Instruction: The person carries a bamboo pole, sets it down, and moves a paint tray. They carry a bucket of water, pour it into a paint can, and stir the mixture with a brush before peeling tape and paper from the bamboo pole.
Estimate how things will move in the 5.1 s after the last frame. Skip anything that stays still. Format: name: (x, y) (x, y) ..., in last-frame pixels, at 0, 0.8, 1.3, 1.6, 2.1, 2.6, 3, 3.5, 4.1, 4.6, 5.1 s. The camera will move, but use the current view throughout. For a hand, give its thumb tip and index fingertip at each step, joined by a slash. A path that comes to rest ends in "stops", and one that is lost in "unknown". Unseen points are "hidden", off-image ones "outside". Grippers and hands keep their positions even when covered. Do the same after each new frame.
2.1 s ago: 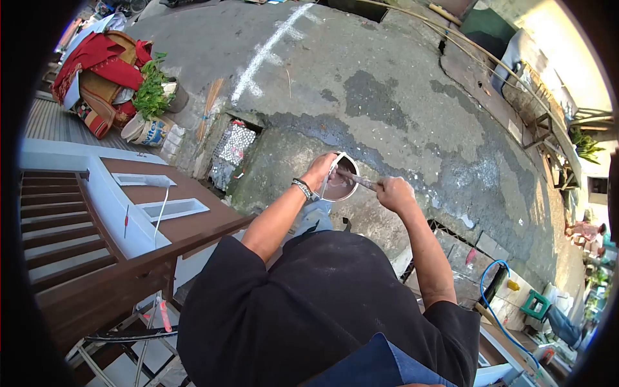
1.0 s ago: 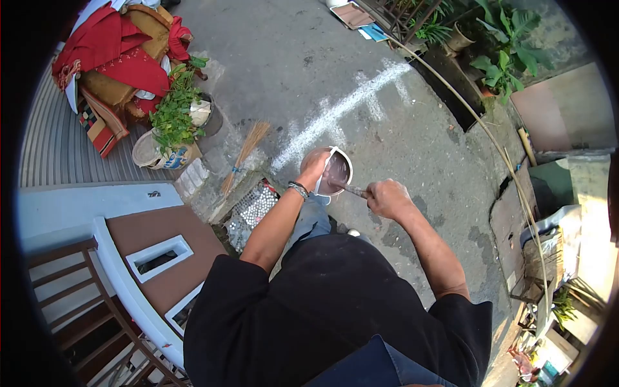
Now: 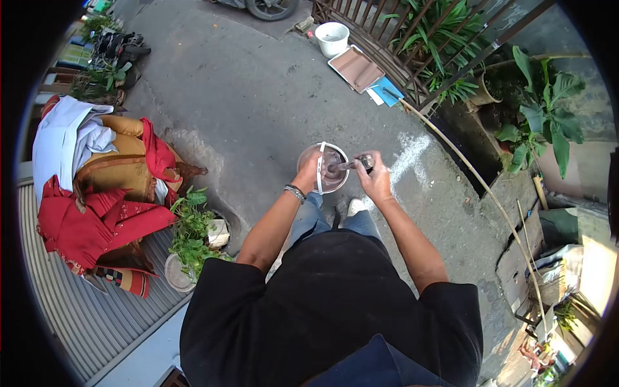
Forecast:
small white paint can with brown paint: (324, 168) (311, 54) (315, 52) (318, 54) (316, 67) stops
paint-stained stirring tool with dark metal end: (350, 165) (324, 46) (319, 48) (320, 49) (324, 54) (330, 49) (329, 55) (325, 48) (323, 50) (329, 55) (325, 47)
left hand: (321, 153)/(328, 159) (308, 50)/(310, 55) (314, 52)/(314, 57) (315, 55)/(315, 57) (305, 61)/(304, 63) (311, 60)/(309, 62) (316, 56)/(314, 56) stops
right hand: (356, 164)/(363, 158) (326, 50)/(331, 46) (318, 52)/(323, 51) (318, 52)/(323, 49) (323, 52)/(324, 55) (331, 45)/(330, 48) (332, 51)/(330, 53) (332, 44)/(330, 47) (330, 45)/(329, 48) (332, 50)/(331, 53) (332, 43)/(331, 47)

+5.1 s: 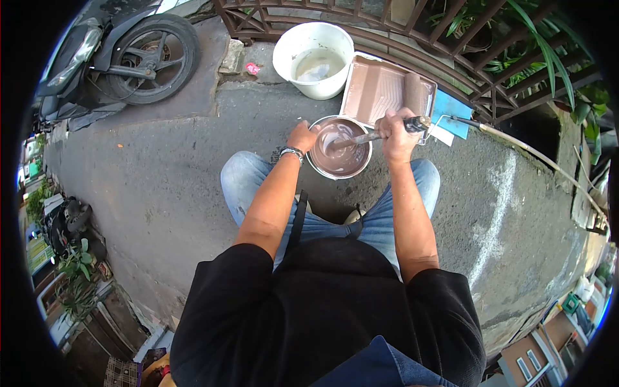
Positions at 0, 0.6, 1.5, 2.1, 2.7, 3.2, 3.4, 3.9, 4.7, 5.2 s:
small white paint can with brown paint: (339, 147) (339, 147) (340, 147) (340, 147) (335, 145) (337, 147) (346, 153) (354, 157) (370, 152) (375, 145)
paint-stained stirring tool with dark metal end: (375, 135) (372, 141) (376, 150) (370, 140) (378, 180) (362, 194) (357, 192) (393, 184) (422, 117) (417, 94)
left hand: (317, 127)/(304, 123) (318, 126)/(309, 124) (317, 126)/(307, 125) (320, 126)/(310, 124) (317, 124)/(314, 125) (316, 126)/(309, 124) (319, 132)/(310, 126) (328, 148)/(324, 135) (360, 152)/(352, 145) (367, 129)/(364, 132)
right hand: (389, 113)/(394, 126) (378, 118)/(382, 130) (378, 128)/(390, 143) (360, 124)/(365, 134) (372, 177)/(377, 173) (345, 193)/(354, 180) (342, 189)/(350, 178) (371, 175)/(375, 166) (399, 129)/(401, 137) (399, 109)/(404, 117)

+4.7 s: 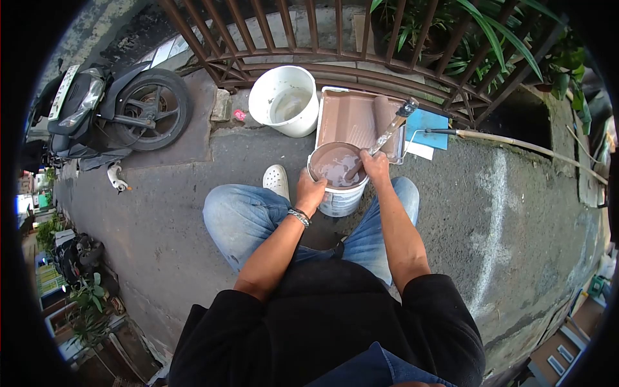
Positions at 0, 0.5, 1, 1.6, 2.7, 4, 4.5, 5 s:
small white paint can with brown paint: (338, 178) (342, 171) (342, 165) (343, 165) (339, 165) (343, 169) (334, 195) (335, 193)
paint-stained stirring tool with dark metal end: (385, 136) (378, 115) (380, 113) (384, 118) (309, 135) (302, 147) (293, 194) (290, 185)
left hand: (325, 179)/(318, 174) (329, 157)/(328, 161) (329, 152)/(329, 156) (330, 163)/(327, 162) (330, 148)/(316, 146) (325, 156)/(324, 167) (318, 190)/(310, 189) (316, 182)/(310, 181)
right hand: (363, 152)/(370, 160) (362, 133)/(371, 140) (364, 132)/(370, 139) (363, 136)/(374, 143) (330, 159)/(330, 153) (361, 144)/(370, 139) (355, 168)/(361, 165) (362, 161)/(368, 151)

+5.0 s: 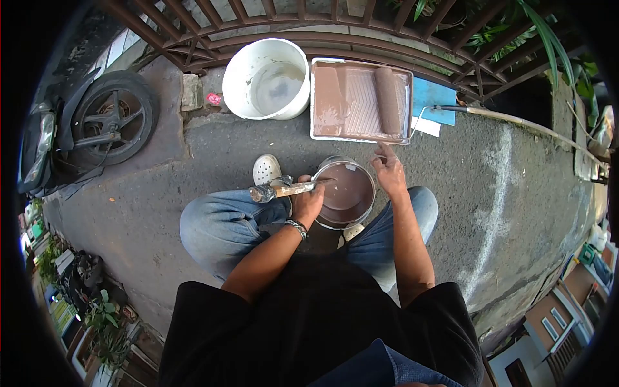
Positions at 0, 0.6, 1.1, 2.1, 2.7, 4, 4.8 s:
small white paint can with brown paint: (343, 193) (343, 193) (352, 178) (349, 163) (353, 161) (353, 171) (355, 174)
paint-stained stirring tool with dark metal end: (289, 190) (291, 188) (294, 163) (280, 133) (289, 130) (300, 139) (300, 147)
left hand: (320, 184)/(312, 181) (320, 184)/(310, 185) (328, 167)/(323, 158) (316, 143)/(320, 153) (323, 143)/(325, 152) (328, 154)/(327, 154) (333, 157)/(332, 151)
right hand: (374, 158)/(379, 143) (364, 179)/(372, 162) (378, 159)/(377, 151) (362, 125)/(364, 125) (367, 128)/(363, 122) (406, 162)/(386, 152) (407, 179)/(390, 170)

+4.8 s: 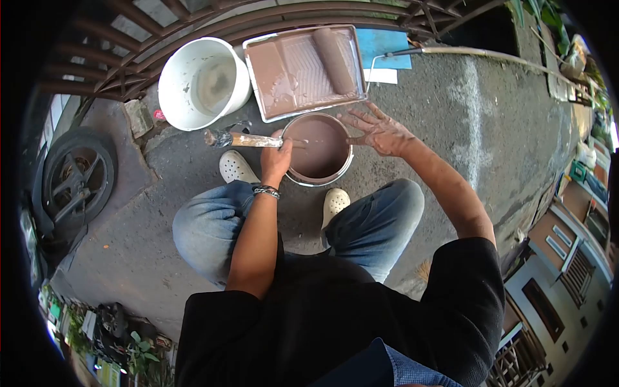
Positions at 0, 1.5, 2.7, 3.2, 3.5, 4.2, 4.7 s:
small white paint can with brown paint: (316, 149) (367, 197) (474, 308) (505, 280) (511, 274) (516, 273) (523, 269)
paint-stained stirring tool with dark metal end: (253, 140) (385, 189) (503, 315) (517, 297) (522, 290) (526, 279) (532, 273)
left hand: (288, 139)/(286, 132) (306, 222)/(285, 175) unknown
right hand: (371, 141)/(350, 137) (407, 247)/(428, 207) (505, 324)/(495, 326) (527, 295)/(523, 296) (528, 286)/(525, 287) (529, 280)/(524, 282) (533, 276)/(529, 277)

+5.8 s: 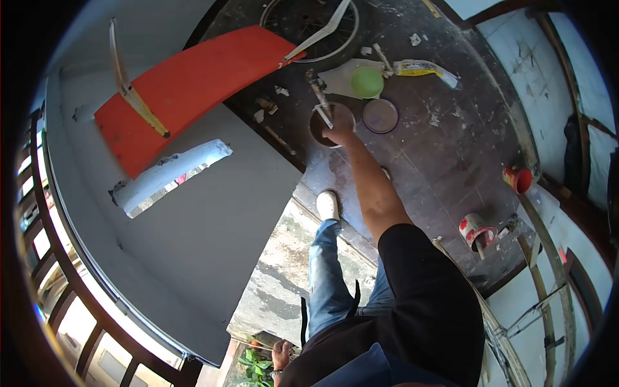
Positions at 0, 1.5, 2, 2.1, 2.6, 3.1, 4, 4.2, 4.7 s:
left hand: (287, 342)/(286, 341) (315, 339)/(310, 331) (315, 310)/(308, 301) (308, 294)/(305, 284) (379, 196)/(370, 192) (418, 222)/(435, 218) (491, 257)/(491, 246) (499, 292)/(495, 284) (406, 351)/(410, 344)
right hand: (324, 128)/(333, 110) (450, 235)/(456, 213) (467, 235)/(473, 214) (477, 236)/(484, 216) (406, 334)/(410, 331) (351, 341)/(350, 338) (374, 354)/(370, 349) (351, 348)/(345, 341) (311, 314)/(305, 312)

